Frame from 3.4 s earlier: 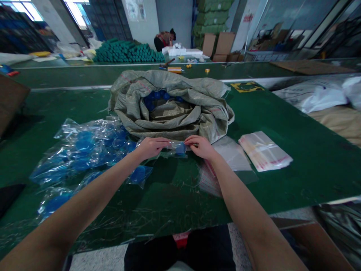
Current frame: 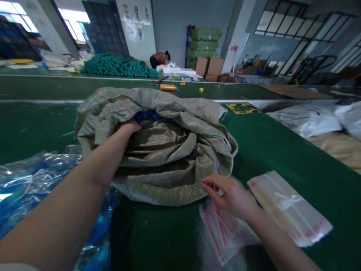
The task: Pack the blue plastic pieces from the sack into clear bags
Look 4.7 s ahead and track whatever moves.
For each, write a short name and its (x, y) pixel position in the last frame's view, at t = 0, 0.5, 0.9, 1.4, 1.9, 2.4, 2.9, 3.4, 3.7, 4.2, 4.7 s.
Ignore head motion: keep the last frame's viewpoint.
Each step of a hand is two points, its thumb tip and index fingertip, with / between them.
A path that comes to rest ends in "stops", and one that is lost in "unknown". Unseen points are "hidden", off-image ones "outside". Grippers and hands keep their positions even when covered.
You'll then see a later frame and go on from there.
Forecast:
clear plastic bag: hidden hidden hidden (234, 221) (234, 231) (192, 229) (166, 211) (140, 214) (120, 227) (125, 206) (142, 198)
round blue plastic piece: hidden (147, 132) (171, 166) (184, 213) (183, 211) (172, 222) stops
left hand: (147, 129)/(139, 124) (154, 140)/(146, 130) (179, 173)/(171, 155) (189, 217)/(185, 194) (185, 204)/(183, 184) (181, 220)/(182, 221) (158, 223)/(157, 225) (126, 217)/(123, 223) (94, 240)/(83, 263) (100, 238)/(97, 251) (127, 205)/(124, 214)
right hand: (205, 188)/(201, 187) (219, 193)/(216, 192) (229, 213)/(229, 208) (248, 210)/(238, 205) (258, 215)/(242, 204) (206, 219)/(196, 208) (172, 207)/(171, 198) (155, 212)/(153, 201) (140, 226)/(138, 199) (140, 204)/(147, 184) (153, 188)/(158, 196)

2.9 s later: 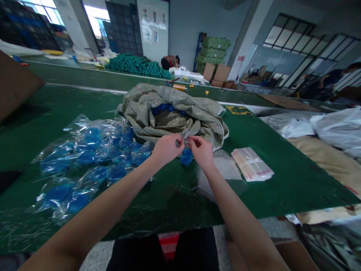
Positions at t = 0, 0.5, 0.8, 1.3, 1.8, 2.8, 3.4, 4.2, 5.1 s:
clear plastic bag: (186, 142) (175, 140) (175, 132) (175, 128) (174, 137) (173, 139) (173, 131) stops
left hand: (183, 143)/(182, 146) (170, 139)/(167, 143) (168, 131)/(164, 138) (171, 130)/(168, 136) (171, 133)/(166, 141) (166, 133)/(162, 138) (171, 135)/(167, 139) (167, 131)/(164, 139) (169, 129)/(165, 137)
right hand: (189, 140)/(188, 139) (181, 140)/(180, 136) (180, 135)/(180, 126) (178, 131)/(180, 126) (178, 135)/(180, 140) (181, 137)/(179, 138) (177, 134)/(178, 128) (184, 133)/(185, 138) (180, 132)/(182, 135)

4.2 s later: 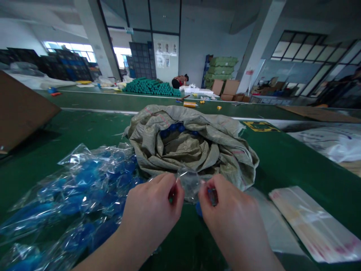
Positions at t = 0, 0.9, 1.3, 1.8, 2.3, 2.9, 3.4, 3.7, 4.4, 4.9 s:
clear plastic bag: (190, 184) (186, 181) (183, 176) (182, 183) (179, 209) (187, 216) (189, 220) (188, 221) (181, 217) (180, 215)
round blue plastic piece: (200, 209) (200, 209) (200, 209) (200, 209) (203, 210) (214, 188) (205, 196) (203, 200) (199, 203) (199, 202)
left hand: (178, 182)/(172, 197) (180, 175)/(174, 187) (178, 176)/(171, 187) (175, 180)/(171, 184) (177, 195)/(172, 192) (198, 202)/(190, 194) (197, 202)/(192, 198) (196, 202)/(192, 195) (197, 199)/(198, 194) (197, 195)/(199, 196)
right hand: (205, 185)/(206, 193) (197, 176)/(201, 183) (192, 182)/(198, 175) (186, 184)/(192, 173) (193, 202)/(191, 200) (222, 198)/(220, 188) (209, 212)/(212, 198) (209, 215)/(209, 201) (203, 217)/(205, 203) (203, 214)/(206, 204)

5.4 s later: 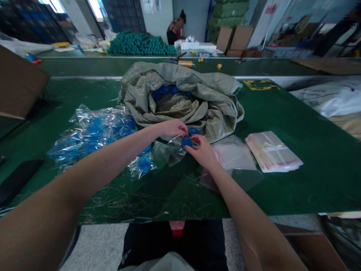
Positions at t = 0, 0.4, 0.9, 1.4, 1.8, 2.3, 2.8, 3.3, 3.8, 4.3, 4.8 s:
clear plastic bag: (171, 151) (174, 150) (178, 148) (182, 146) (174, 141) (173, 140) (172, 140) (176, 141) (176, 140) (174, 135) (173, 134)
round blue plastic piece: (187, 143) (188, 142) (187, 141) (187, 138) (178, 137) (174, 137) (171, 139) (175, 140) (175, 140) (173, 134) (170, 134)
left hand: (185, 136)/(187, 138) (188, 133)/(187, 132) (184, 134)/(179, 141) (180, 135)/(177, 139) (175, 130)/(174, 135) (169, 131)/(167, 137) (170, 131)/(167, 137) (177, 137)/(170, 146) (173, 140)/(170, 147) (169, 133)/(168, 138) (165, 124)/(164, 132)
right hand: (186, 146)/(189, 140) (186, 145)/(190, 138) (186, 145)/(190, 137) (186, 142)/(189, 133) (181, 135)/(180, 134) (180, 129)/(179, 129) (175, 136)/(177, 136) (178, 139)/(182, 138) (178, 139)/(182, 137) (181, 126)/(181, 127) (181, 122)/(180, 116)

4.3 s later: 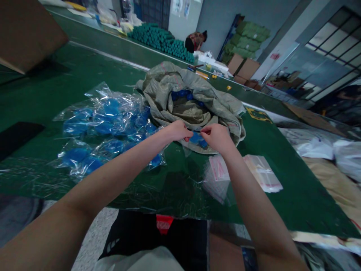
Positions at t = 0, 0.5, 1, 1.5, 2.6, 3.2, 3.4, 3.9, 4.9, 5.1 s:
clear plastic bag: (193, 140) (193, 138) (192, 137) (190, 142) (186, 147) (189, 142) (190, 142) (193, 147) stops
round blue plastic piece: (195, 139) (192, 138) (191, 136) (190, 143) (185, 152) (189, 146) (190, 148) (192, 150) stops
left hand: (191, 137)/(187, 141) (189, 128)/(185, 134) (189, 125)/(187, 131) (188, 135)/(183, 141) (189, 132)/(183, 136) (187, 128)/(180, 134) (189, 126)/(185, 129) (202, 138)/(202, 138) stops
right hand: (202, 133)/(200, 134) (204, 131)/(204, 125) (202, 128)/(203, 122) (197, 131)/(197, 124) (196, 141)/(196, 142) (202, 136)/(200, 139) (202, 137)/(201, 139) (205, 138)/(202, 138) stops

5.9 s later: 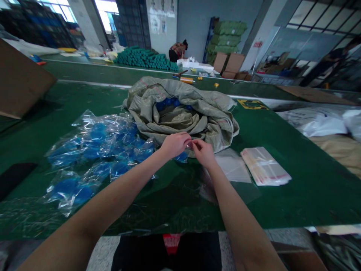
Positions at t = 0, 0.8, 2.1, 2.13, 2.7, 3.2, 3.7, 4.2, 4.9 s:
left hand: (189, 140)/(190, 141) (177, 139)/(175, 140) (177, 144)/(176, 145) (177, 144)/(177, 145) (174, 146)/(176, 145) (174, 146)/(175, 145) (178, 149)/(177, 144) (181, 156)/(177, 150) (176, 158)/(177, 148)
right hand: (192, 144)/(189, 145) (194, 138)/(195, 141) (192, 142)/(191, 143) (192, 142)/(191, 143) (192, 149)/(191, 150) (193, 150)/(191, 152) (193, 151)/(189, 154) (188, 156)/(187, 154) (188, 157)/(191, 147)

